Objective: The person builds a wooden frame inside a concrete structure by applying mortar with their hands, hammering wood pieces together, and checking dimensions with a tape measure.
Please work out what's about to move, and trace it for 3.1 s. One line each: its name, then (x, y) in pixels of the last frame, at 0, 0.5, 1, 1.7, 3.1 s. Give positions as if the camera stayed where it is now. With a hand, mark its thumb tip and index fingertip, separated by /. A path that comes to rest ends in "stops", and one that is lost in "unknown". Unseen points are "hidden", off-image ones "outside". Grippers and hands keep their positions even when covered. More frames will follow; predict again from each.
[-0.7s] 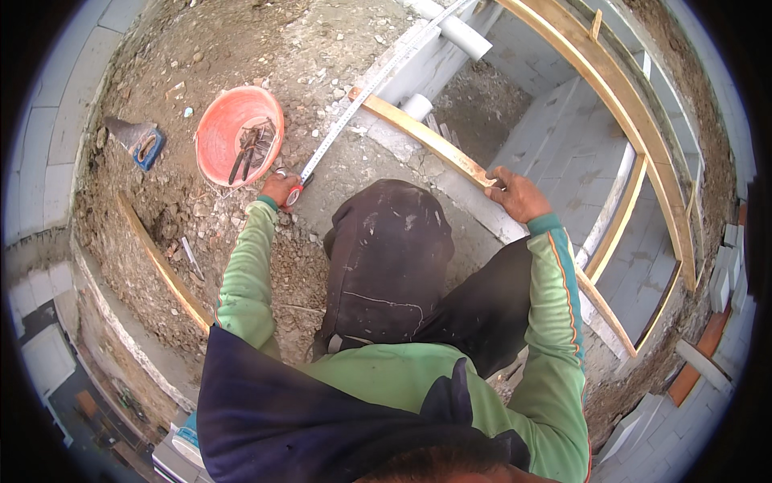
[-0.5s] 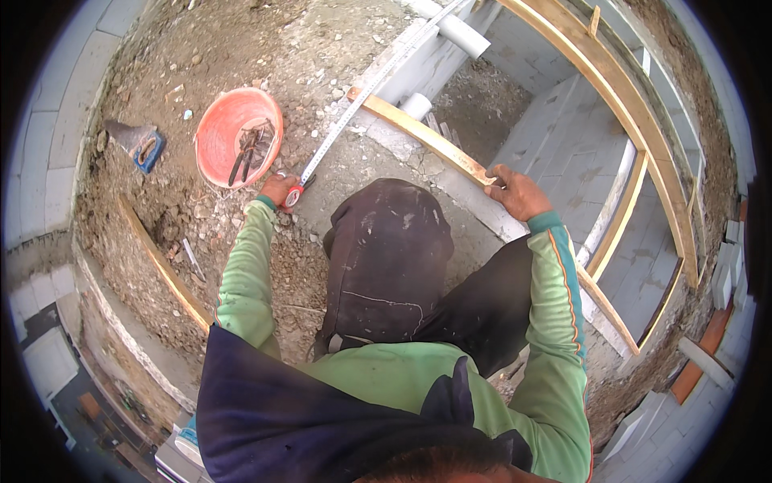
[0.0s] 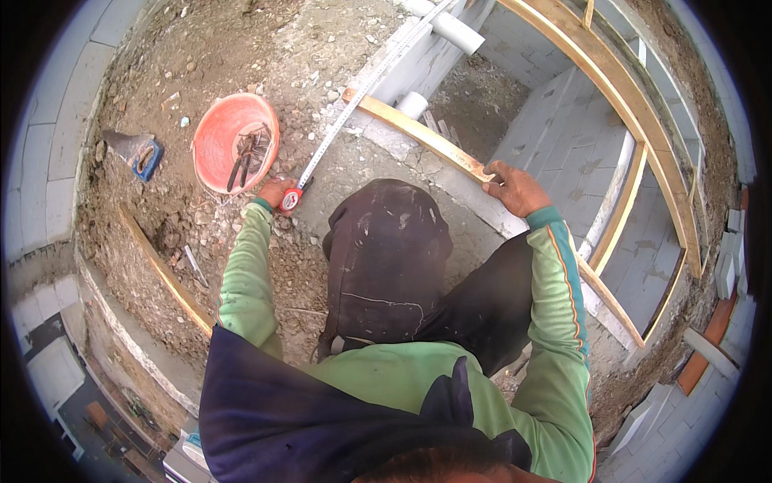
red tape measure: (291, 199) (294, 200) (294, 198) hidden (447, 218)
long wooden strip: (164, 274) (164, 274) (164, 274) (164, 274) (202, 313)
left hand: (296, 178)/(296, 186) (297, 178)/(299, 186) (299, 179)/(299, 185) (389, 193)/(391, 186) (299, 377)/(283, 388)
right hand: (489, 187)/(491, 174) (489, 186)/(492, 173) (489, 186)/(492, 172) (443, 123)/(434, 124) (441, 176)/(432, 180)

